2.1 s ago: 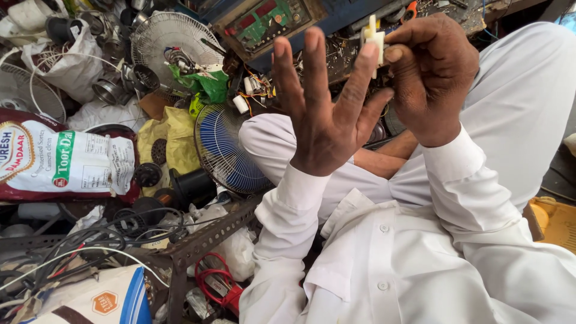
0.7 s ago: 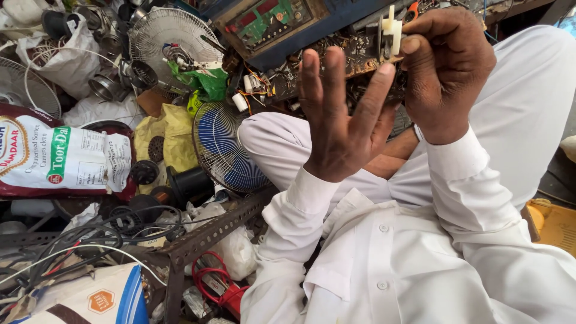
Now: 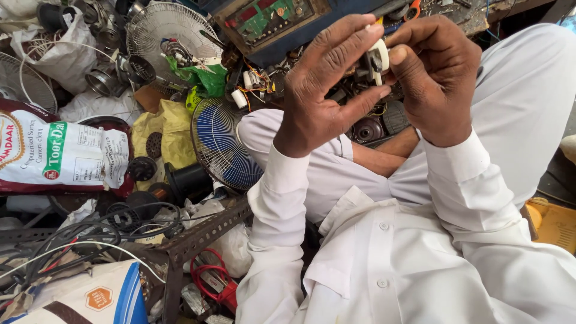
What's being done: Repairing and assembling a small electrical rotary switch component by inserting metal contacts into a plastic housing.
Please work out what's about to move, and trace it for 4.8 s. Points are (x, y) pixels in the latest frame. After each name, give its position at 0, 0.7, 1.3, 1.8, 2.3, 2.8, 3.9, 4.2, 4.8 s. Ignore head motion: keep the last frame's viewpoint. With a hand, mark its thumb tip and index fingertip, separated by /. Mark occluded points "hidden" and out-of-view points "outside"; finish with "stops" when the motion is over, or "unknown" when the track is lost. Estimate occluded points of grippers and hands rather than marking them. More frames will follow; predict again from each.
white and black plastic rotary component: (375, 59) (371, 50) (369, 46) (376, 58) (376, 61) (361, 69) (359, 74) (370, 80) (370, 86)
left hand: (388, 90)/(364, 26) (409, 85)/(369, 3) (396, 53)/(366, 5) (380, 60)/(374, 12) (383, 68)/(377, 16) (386, 77)/(371, 31) (382, 81)/(367, 28) (387, 91)/(376, 37) (386, 91)/(376, 42)
right hand: (395, 49)/(394, 47) (391, 47)/(389, 45) (408, 33)/(399, 24) (381, 51)/(393, 36) (384, 56)/(392, 49) (410, 38)/(419, 31) (377, 80)/(380, 70) (381, 73)/(398, 53) (385, 66)/(404, 41)

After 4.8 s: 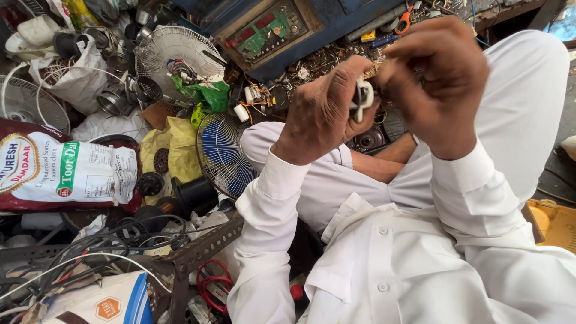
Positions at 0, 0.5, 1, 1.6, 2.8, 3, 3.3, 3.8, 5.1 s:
white and black plastic rotary component: (362, 97) (355, 93) (348, 91) (342, 91) (346, 100) (338, 96) (345, 95) (353, 75) (384, 81)
left hand: (377, 101)/(363, 57) (373, 103)/(357, 56) (372, 99)/(352, 53) (368, 96)/(345, 53) (367, 102)/(351, 67) (361, 104)/(344, 62) (371, 102)/(343, 56) (354, 134)/(320, 13) unknown
right hand: (372, 79)/(389, 55) (363, 108)/(372, 83) (370, 102)/(362, 91) (367, 104)/(357, 99) (375, 81)/(382, 48) (367, 94)/(366, 80) (369, 91)/(355, 86) (369, 78)/(355, 80) (391, 87)/(385, 83)

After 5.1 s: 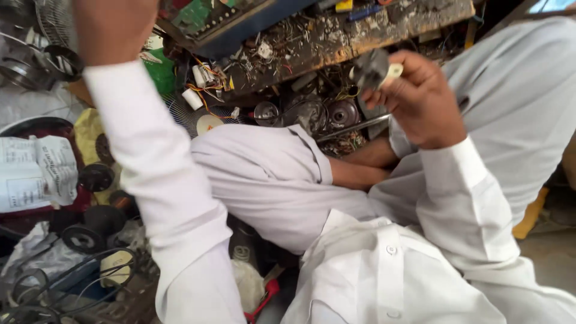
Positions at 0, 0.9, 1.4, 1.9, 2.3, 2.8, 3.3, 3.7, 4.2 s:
white and black plastic rotary component: (374, 71) (355, 103) (354, 102) (375, 91) (371, 90) (369, 88) (366, 95) stops
right hand: (383, 80)/(377, 74) (361, 104)/(355, 98) (364, 104)/(358, 104) (386, 97)/(380, 102) (383, 95)/(379, 100) (377, 93)/(377, 98) (372, 101)/(370, 100) stops

